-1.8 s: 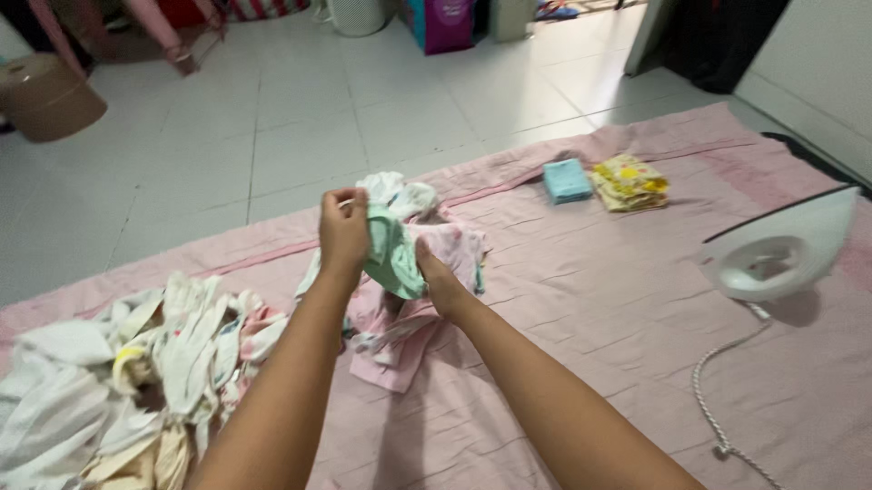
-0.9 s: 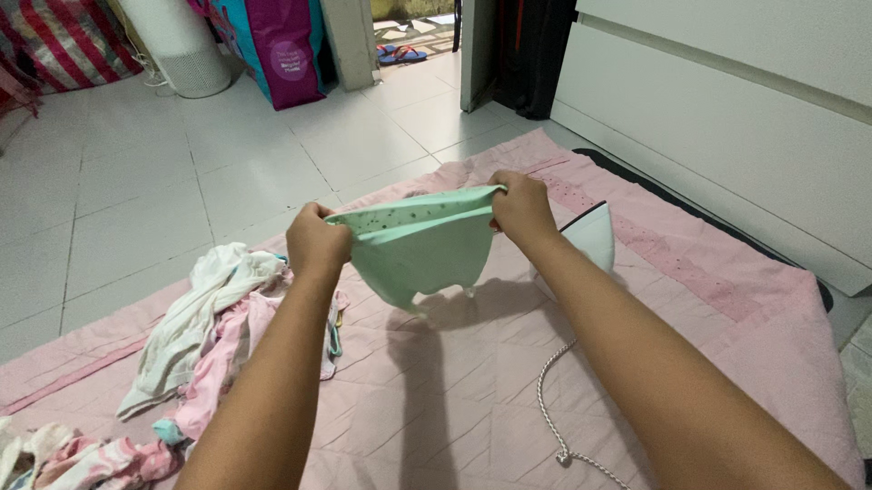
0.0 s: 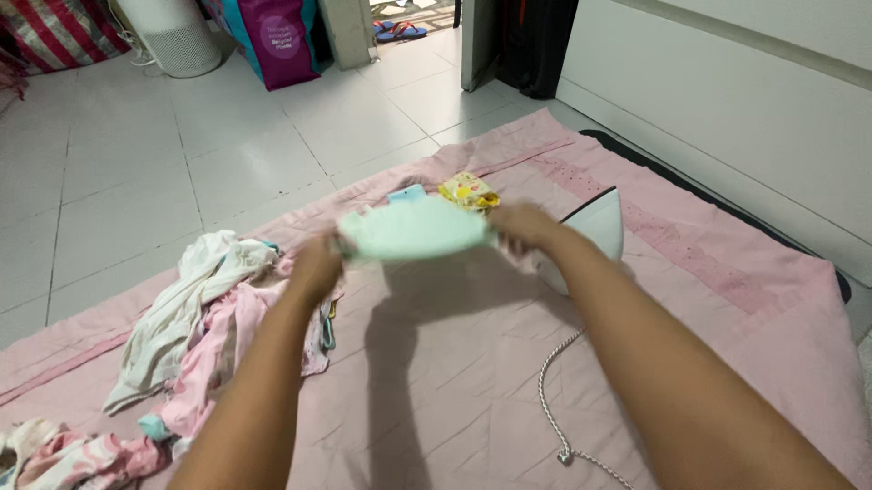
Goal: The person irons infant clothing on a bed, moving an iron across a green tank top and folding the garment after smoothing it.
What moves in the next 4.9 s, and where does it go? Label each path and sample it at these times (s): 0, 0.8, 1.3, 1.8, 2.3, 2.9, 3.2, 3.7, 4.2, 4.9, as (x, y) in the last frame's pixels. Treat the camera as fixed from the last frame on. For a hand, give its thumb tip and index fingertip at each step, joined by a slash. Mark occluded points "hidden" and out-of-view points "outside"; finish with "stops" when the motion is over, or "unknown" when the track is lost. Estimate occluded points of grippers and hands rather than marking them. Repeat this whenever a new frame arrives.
mint green tank top: (413, 229) (441, 344) (433, 340) stops
white corded iron: (590, 235) (590, 235) (590, 235) (590, 235) (590, 235) (575, 232) (528, 296) (495, 333) (488, 351) (475, 315)
left hand: (342, 251)/(352, 247) (392, 325)/(396, 313) (423, 314)/(401, 282) (433, 336)/(400, 297) (522, 403)/(507, 350) (426, 373)/(397, 333) (411, 376)/(380, 339) (411, 376)/(379, 340) (416, 380)/(382, 341) (410, 404)/(374, 350)
right hand: (490, 224)/(492, 236) (476, 310)/(470, 303) (456, 309)/(462, 278) (465, 311)/(481, 273) (514, 331)/(520, 299) (578, 231)/(600, 226) (509, 251)/(536, 232) (478, 293)/(485, 268) (461, 333)/(450, 302) (456, 277)/(462, 252)

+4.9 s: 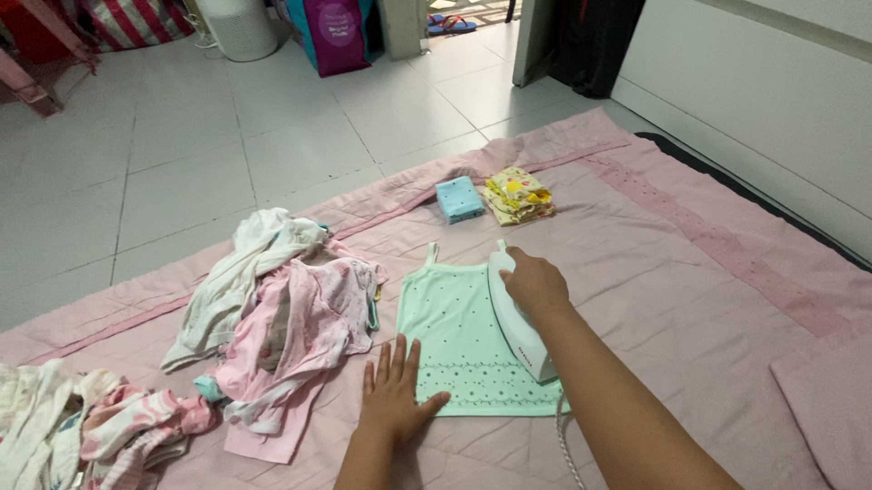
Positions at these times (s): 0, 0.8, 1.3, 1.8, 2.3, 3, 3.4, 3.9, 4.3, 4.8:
white corded iron: (522, 314) (526, 304) (526, 299) (533, 309) (538, 297) (527, 326) (489, 314) (491, 341) (487, 333) (469, 306)
left hand: (447, 397)/(414, 340) (453, 371)/(416, 323) (452, 372)/(415, 322) (454, 373)/(416, 322) (453, 369)/(416, 319) (455, 371)/(416, 320) (459, 370)/(411, 317) (453, 388)/(401, 330) (454, 392)/(402, 336) (452, 396)/(400, 337)
right hand: (502, 274)/(510, 249) (507, 264)/(516, 243) (506, 260)/(512, 236) (515, 268)/(522, 246) (520, 257)/(527, 234) (505, 282)/(510, 256) (467, 274)/(470, 251) (464, 310)/(461, 282) (463, 298)/(463, 272) (447, 269)/(451, 246)

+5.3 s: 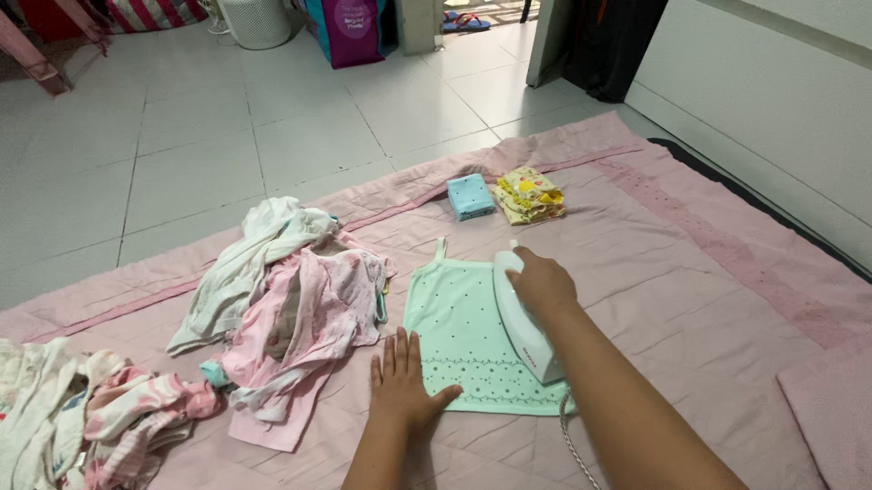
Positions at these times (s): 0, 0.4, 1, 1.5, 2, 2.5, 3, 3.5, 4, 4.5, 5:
white corded iron: (529, 316) (536, 335) (476, 309) (465, 285) (482, 325) (478, 325) (459, 322) (449, 362) (451, 341) (442, 337) (436, 380)
left hand: (459, 390)/(409, 331) (460, 389)/(410, 330) (433, 390)/(407, 335) (429, 386)/(402, 334) (434, 385)/(398, 332) (434, 390)/(401, 332) (421, 381)/(401, 334) (395, 387)/(386, 333) (400, 403)/(375, 354) (396, 404)/(372, 352) (414, 322)/(396, 325)
right hand: (509, 273)/(517, 250) (509, 290)/(515, 264) (455, 276)/(459, 251) (444, 248)/(451, 230) (457, 288)/(461, 265) (455, 280)/(465, 258) (434, 281)/(442, 259) (420, 324)/(425, 296) (429, 297)/(441, 274) (418, 296)/(426, 272) (432, 307)/(439, 304)

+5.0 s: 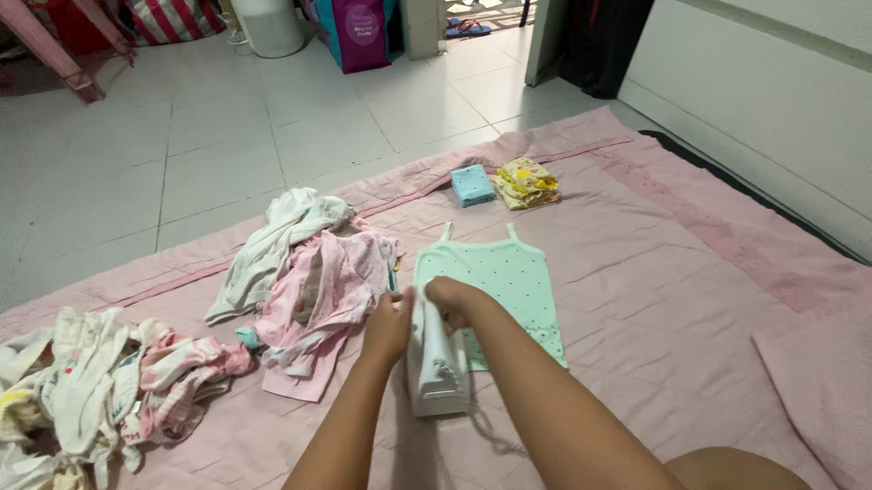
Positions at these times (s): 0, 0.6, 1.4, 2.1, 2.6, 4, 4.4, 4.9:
white corded iron: (436, 350) (431, 340) (421, 323) (449, 332) (470, 335) (527, 312) (531, 319) (543, 346)
left hand: (414, 294)/(398, 300) (433, 308)/(414, 289) (426, 291)/(405, 272) (457, 302)/(437, 281) (479, 304)/(462, 284) (530, 281)/(509, 261) (534, 288)/(507, 264) (544, 313)/(521, 292)
right hand: (431, 286)/(438, 284) (530, 351)/(523, 304) (542, 360)/(531, 296) (542, 359)/(535, 293) (550, 372)/(548, 288) (569, 304)/(566, 278) (573, 303)/(566, 277) (579, 308)/(571, 282)

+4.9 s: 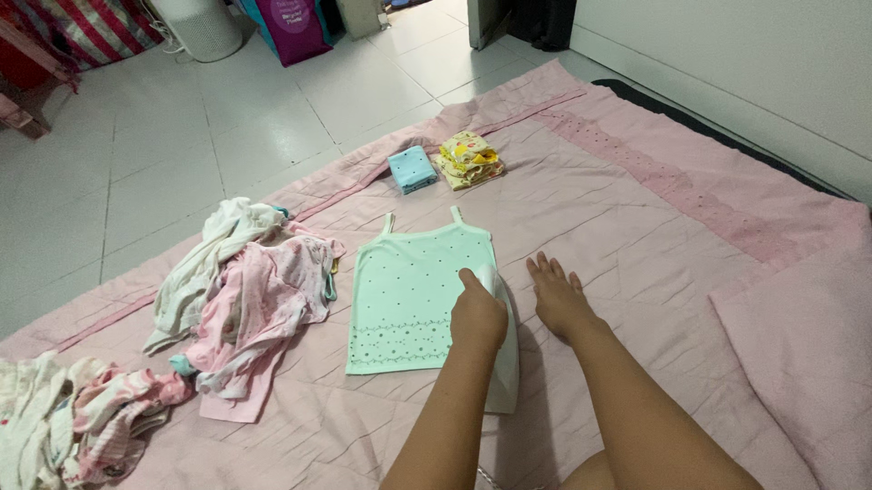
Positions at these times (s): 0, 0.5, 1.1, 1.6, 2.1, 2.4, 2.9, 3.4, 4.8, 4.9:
white corded iron: (493, 338) (489, 305) (483, 297) (453, 293) (442, 299) (425, 310) (417, 294) (393, 302) (365, 307) (366, 299)
left hand: (491, 302)/(467, 282) (485, 271)/(465, 250) (476, 266)/(457, 247) (449, 263)/(432, 246) (436, 269)/(419, 252) (419, 277)/(404, 260) (415, 263)/(399, 243) (406, 283)/(393, 257) (378, 277)/(359, 271) (376, 270)/(357, 265)
right hand: (540, 288)/(531, 261) (546, 289)/(529, 257) (531, 274)/(532, 252) (507, 276)/(512, 253) (485, 287)/(485, 256) (489, 290)/(489, 259) (491, 290)/(490, 259) (495, 291)/(493, 261) (488, 294)/(488, 262) (488, 294)/(487, 261)

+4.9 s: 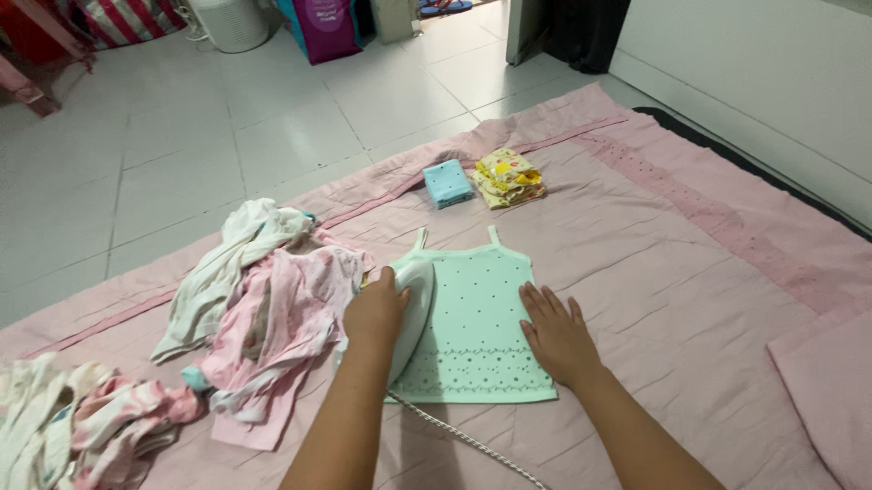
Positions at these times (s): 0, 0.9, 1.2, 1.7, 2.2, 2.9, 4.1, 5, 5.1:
white corded iron: (395, 321) (385, 324) (394, 309) (416, 349) (496, 357) (522, 315) (421, 342) (475, 289) (481, 281)
left hand: (408, 291)/(387, 285) (396, 294)/(376, 288) (402, 280)/(384, 274) (427, 312)/(404, 302) (503, 316)/(485, 313) (518, 274)/(507, 270) (418, 303)/(401, 303) (477, 253)/(463, 251) (482, 242)/(468, 241)
right hand: (524, 324)/(524, 289) (524, 322)/(524, 288) (531, 321)/(527, 288) (533, 323)/(530, 292) (574, 300)/(574, 278) (582, 293)/(582, 274) (527, 320)/(524, 289) (535, 311)/(525, 286) (538, 309)/(529, 287)

